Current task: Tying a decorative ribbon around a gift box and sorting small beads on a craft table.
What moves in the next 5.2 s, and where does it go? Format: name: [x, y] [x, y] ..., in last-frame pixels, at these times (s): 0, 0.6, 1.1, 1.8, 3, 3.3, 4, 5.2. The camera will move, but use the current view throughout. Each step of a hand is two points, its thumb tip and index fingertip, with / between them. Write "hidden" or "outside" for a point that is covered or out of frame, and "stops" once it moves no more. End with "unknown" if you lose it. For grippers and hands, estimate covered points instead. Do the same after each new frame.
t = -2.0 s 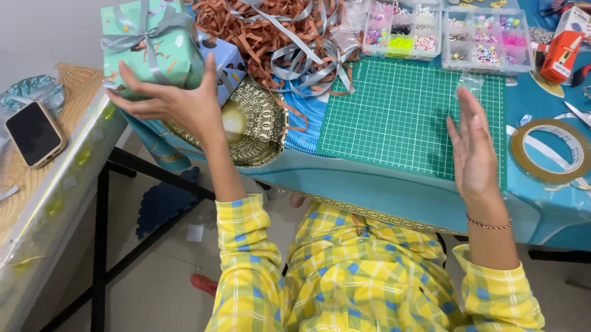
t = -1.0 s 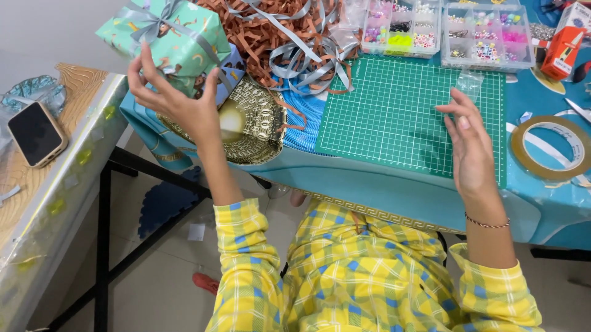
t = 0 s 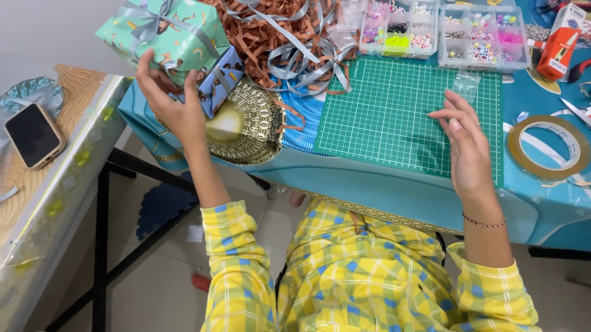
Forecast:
small clear plastic zip bag: [465, 86] [465, 86] [465, 86] [465, 86] [465, 86] [444, 76] [431, 68] [451, 31]
left hand: [191, 65]/[154, 54] [171, 73]/[155, 57] [172, 80]/[155, 66] [283, 117]/[285, 102] [416, 87]/[414, 89] [430, 64]/[427, 63] [420, 95]/[426, 83] [443, 68]/[454, 43]
right hand: [452, 119]/[432, 118] [447, 121]/[431, 119] [444, 123]/[431, 119] [454, 139]/[445, 125] [450, 83]/[445, 72] [446, 79]/[448, 77] [430, 82]/[425, 80] [461, 44]/[444, 56]

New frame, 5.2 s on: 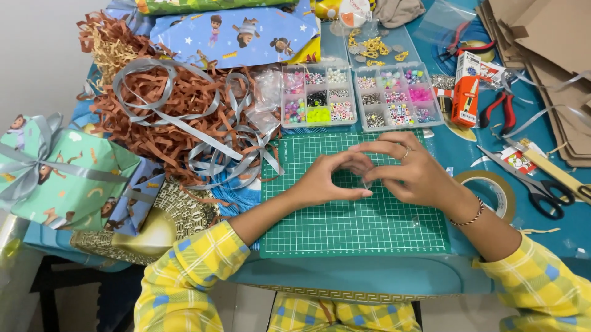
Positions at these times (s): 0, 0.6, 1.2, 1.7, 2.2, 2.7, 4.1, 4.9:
small clear plastic zip bag: [366, 180] [366, 175] [358, 180] [357, 177] [356, 178] [358, 172] [360, 156] [361, 154]
left hand: [370, 197]/[374, 165] [371, 193]/[374, 165] [371, 193]/[379, 169] [370, 195]/[374, 162] [369, 193]/[371, 171] [367, 184]/[371, 163] [362, 172]/[367, 139] [363, 172]/[368, 142]
right hand: [381, 165]/[368, 180] [379, 165]/[373, 179] [377, 168]/[359, 183] [376, 167]/[356, 179] [376, 165]/[360, 180] [393, 160]/[370, 172] [445, 37]/[445, 40] [413, 67]/[432, 81]

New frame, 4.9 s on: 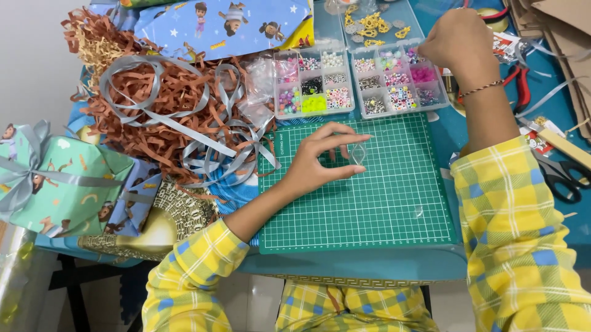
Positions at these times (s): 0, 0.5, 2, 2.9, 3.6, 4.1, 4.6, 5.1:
small clear plastic zip bag: [357, 153] [350, 149] [348, 144] stops
left hand: [362, 169]/[366, 137] [357, 158]/[358, 138] [356, 159]/[355, 126] stops
right hand: [417, 48]/[439, 63] [395, 49]/[407, 49] [419, 39]/[424, 41] [421, 43]/[430, 46] [414, 49]/[416, 49] [416, 52]/[417, 56] [414, 37]/[427, 40] [400, 28]/[416, 35]

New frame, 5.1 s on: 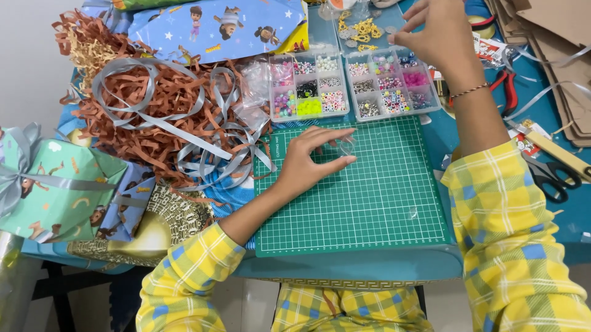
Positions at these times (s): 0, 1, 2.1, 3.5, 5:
small clear plastic zip bag: [345, 146] [342, 139] [342, 142] [342, 139] [332, 142]
left hand: [353, 161]/[352, 130] [348, 153]/[342, 123] [347, 152]/[347, 129] [349, 151]/[346, 121] [334, 138]/[340, 118]
right hand: [391, 34]/[407, 40] [346, 120]/[345, 122] [421, 52]/[421, 54] [406, 50]/[416, 49] [343, 131]/[336, 137]

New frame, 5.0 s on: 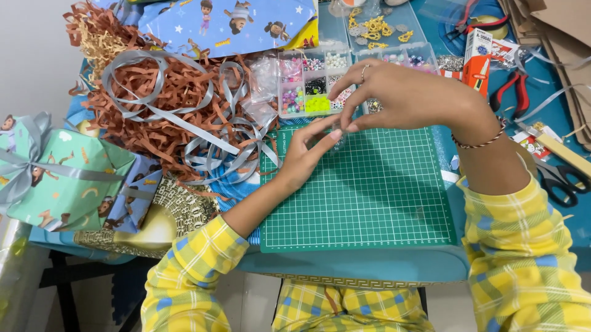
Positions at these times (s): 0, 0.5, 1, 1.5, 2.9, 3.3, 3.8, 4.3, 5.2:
small clear plastic zip bag: [339, 138] [348, 140] [351, 138] [357, 169] [359, 148] [357, 142] [355, 140] [359, 144] [356, 153]
left hand: [341, 134]/[347, 114] [349, 144]/[356, 138] [352, 145]/[359, 137] [352, 168]/[363, 150] [360, 162]/[364, 135] [359, 156]/[360, 130] [356, 153]/[357, 129] [353, 146]/[355, 131] [355, 147]/[355, 144]
right hand: [350, 127]/[343, 133] [353, 126]/[351, 129] [355, 128]/[352, 129] [365, 155]/[356, 164] [432, 44]/[436, 45] [374, 107]/[374, 109] [361, 128]/[359, 130] [363, 131]/[359, 133] [361, 143]/[362, 147]

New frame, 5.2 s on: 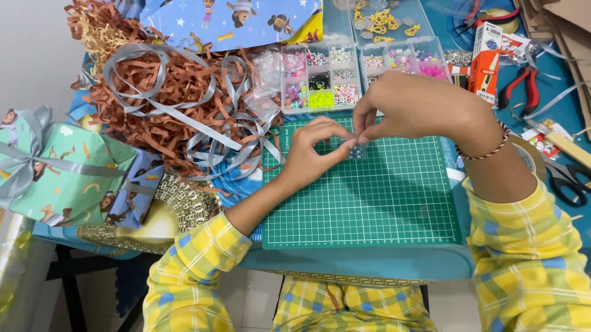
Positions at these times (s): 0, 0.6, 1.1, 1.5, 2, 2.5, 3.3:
small clear plastic zip bag: [357, 149] [356, 156] [361, 162] [361, 153] [357, 153] [355, 144] [358, 151]
left hand: [356, 143]/[356, 140] [356, 147]/[356, 148] [360, 152]/[360, 154] [356, 142]/[359, 141] [355, 139]/[356, 142] [354, 136]/[354, 129] [356, 143]/[356, 138]
right hand: [362, 139]/[363, 143] [362, 150]/[364, 151] [365, 152]/[368, 154] [369, 139]/[372, 148] stops

